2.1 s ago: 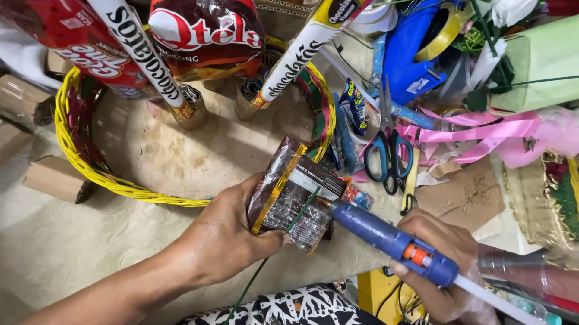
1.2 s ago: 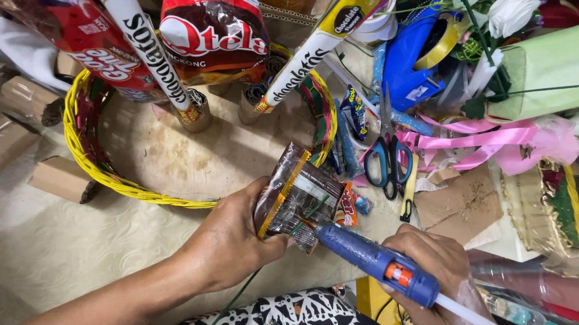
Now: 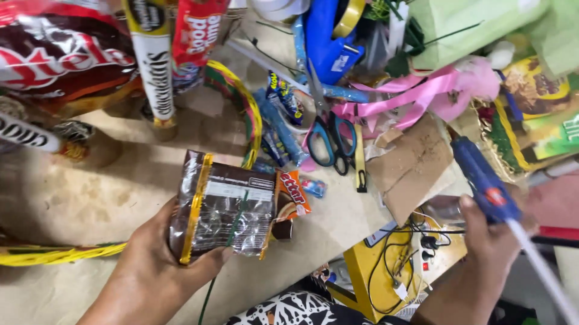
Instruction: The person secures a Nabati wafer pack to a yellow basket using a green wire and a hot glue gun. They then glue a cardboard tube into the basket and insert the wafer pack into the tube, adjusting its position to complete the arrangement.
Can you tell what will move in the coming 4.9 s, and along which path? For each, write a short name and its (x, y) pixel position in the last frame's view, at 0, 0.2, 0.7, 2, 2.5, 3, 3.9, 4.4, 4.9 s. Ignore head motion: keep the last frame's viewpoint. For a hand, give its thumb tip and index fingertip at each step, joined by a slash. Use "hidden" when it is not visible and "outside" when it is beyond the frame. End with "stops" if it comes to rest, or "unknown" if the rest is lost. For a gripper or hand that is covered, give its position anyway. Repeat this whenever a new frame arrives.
brown Nabati wafer pack: (224, 208) (229, 204) (234, 200) (218, 194) (216, 193) (214, 192) (184, 193) (224, 207) (226, 209)
green floral wire: (214, 278) (217, 278) (216, 274) (236, 265) (236, 264) (235, 264) (200, 271) (216, 280) (217, 275)
blue hot glue gun: (484, 181) (443, 175) (420, 164) (427, 168) stops
left hand: (228, 246)/(224, 211) (231, 243)/(224, 204) (232, 239)/(231, 201) (232, 229)/(212, 196) (235, 230)/(212, 199) (234, 231)/(213, 197) (201, 240)/(187, 203) (226, 252)/(220, 216) (226, 253)/(222, 218)
right hand: (462, 196)/(471, 199) (437, 195)/(454, 181) (428, 171)/(440, 154) (233, 293)/(244, 317) (230, 294)/(244, 319) (230, 289)/(240, 315) (468, 243)/(459, 202) (371, 51)/(369, 42) (359, 23)/(359, 55)

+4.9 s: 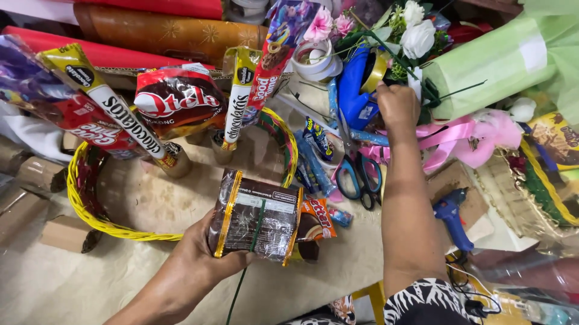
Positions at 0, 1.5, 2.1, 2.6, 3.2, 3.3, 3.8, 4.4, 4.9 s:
brown Nabati wafer pack: (258, 218) (258, 220) (257, 219) (257, 220) (256, 220) (256, 220) (254, 225) (251, 229) (255, 232)
green floral wire: (244, 273) (243, 277) (242, 276) (242, 277) (240, 276) (241, 277) (235, 281) stops
right hand: (380, 83)/(380, 107) (369, 107)/(366, 119) (368, 105)/(363, 118) (371, 107)/(362, 121) (371, 122)/(369, 135) (373, 122)/(370, 136) (289, 219)/(284, 224) (283, 221)/(274, 218) (290, 234)/(273, 219)

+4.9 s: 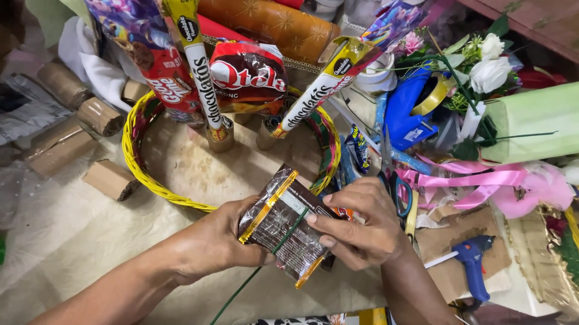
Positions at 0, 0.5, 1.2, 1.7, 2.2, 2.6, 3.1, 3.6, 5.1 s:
brown Nabati wafer pack: (288, 226) (288, 223) (293, 232) (293, 238) (293, 239) (292, 233) (284, 213) (280, 206) (293, 205)
green floral wire: (259, 269) (259, 270) (258, 278) (259, 286) (261, 286) (266, 278) (256, 268) (253, 261) (267, 255)
left hand: (281, 258)/(294, 225) (282, 256)/(298, 219) (277, 260)/(292, 233) (279, 266)/(292, 241) (284, 269)/(296, 239) (291, 267)/(301, 231) (277, 249)/(286, 212) (274, 244)/(277, 205) (287, 241)/(290, 207)
right hand: (326, 236)/(312, 217) (326, 239)/(311, 210) (325, 222)/(312, 212) (314, 219)/(307, 213) (318, 215)/(316, 198) (321, 235)/(303, 207) (318, 255)/(292, 193) (308, 264)/(286, 196) (374, 227)/(339, 165)

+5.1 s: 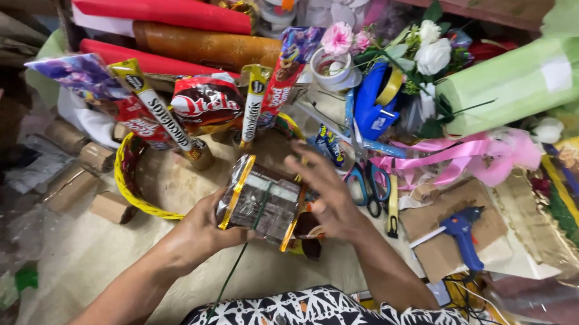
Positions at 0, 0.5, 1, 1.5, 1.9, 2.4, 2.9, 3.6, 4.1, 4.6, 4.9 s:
brown Nabati wafer pack: (262, 202) (284, 204) (285, 200) (278, 195) (279, 194) (281, 196) (279, 197) (278, 190) (279, 194) (275, 190) (269, 193)
green floral wire: (244, 247) (261, 245) (260, 237) (253, 234) (253, 232) (255, 234) (254, 235) (253, 229) (252, 233) (245, 234) (246, 236)
left hand: (258, 233)/(262, 204) (276, 229)/(279, 191) (275, 229)/(283, 191) (268, 222)/(280, 187) (269, 221)/(279, 187) (270, 223)/(280, 189) (269, 223)/(279, 188) (270, 218)/(279, 183) (269, 224)/(280, 188) (264, 216)/(271, 183) (269, 218)/(278, 188)
right hand: (316, 207)/(289, 161) (327, 175)/(317, 145) (395, 99)/(393, 117) (391, 104)/(393, 110) (397, 112)/(393, 122) (386, 119)/(383, 129) (382, 121)/(381, 131) (386, 120)/(381, 135) (385, 125)/(383, 137) (339, 166)/(333, 170) (294, 207)/(292, 217)

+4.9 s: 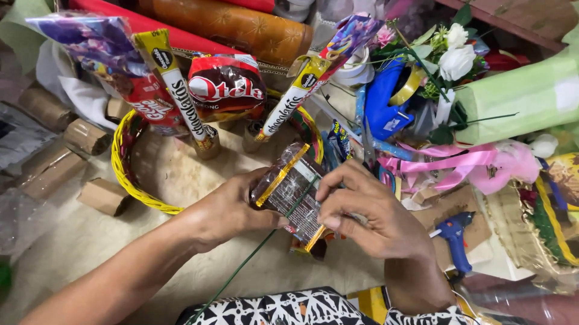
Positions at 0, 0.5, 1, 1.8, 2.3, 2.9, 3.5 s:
brown Nabati wafer pack: (291, 195) (293, 203) (290, 204) (289, 197) (293, 195) (348, 211) (304, 195)
green floral wire: (266, 240) (266, 245) (264, 246) (263, 247) (260, 259) (278, 268) (297, 278)
left hand: (293, 223)/(299, 190) (293, 228)/(300, 198) (289, 229)/(301, 196) (289, 226)/(301, 185) (293, 227)/(302, 189) (319, 239)/(328, 198) (312, 238)/(287, 190)
right hand: (327, 215)/(322, 224) (309, 219)/(304, 221) (309, 219)/(296, 203) (303, 265)/(287, 198) (312, 275)/(316, 203) (405, 262)/(394, 181) (353, 208)/(367, 157)

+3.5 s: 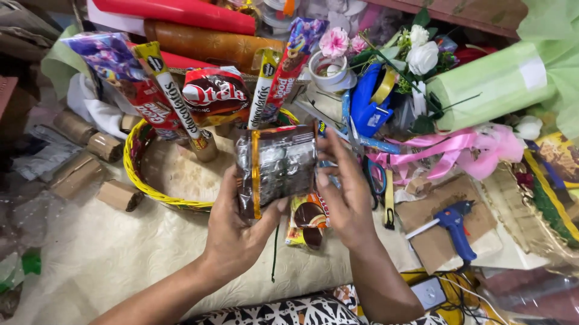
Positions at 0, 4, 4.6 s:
brown Nabati wafer pack: (277, 168) (247, 104) (226, 241)
green floral wire: (276, 240) hidden (271, 261)
left hand: (285, 202)/(262, 165) (158, 68)/(154, 45) (216, 247)/(209, 235)
right hand: (321, 176)/(331, 133) (474, 182)/(413, 162) (295, 257)/(281, 220)

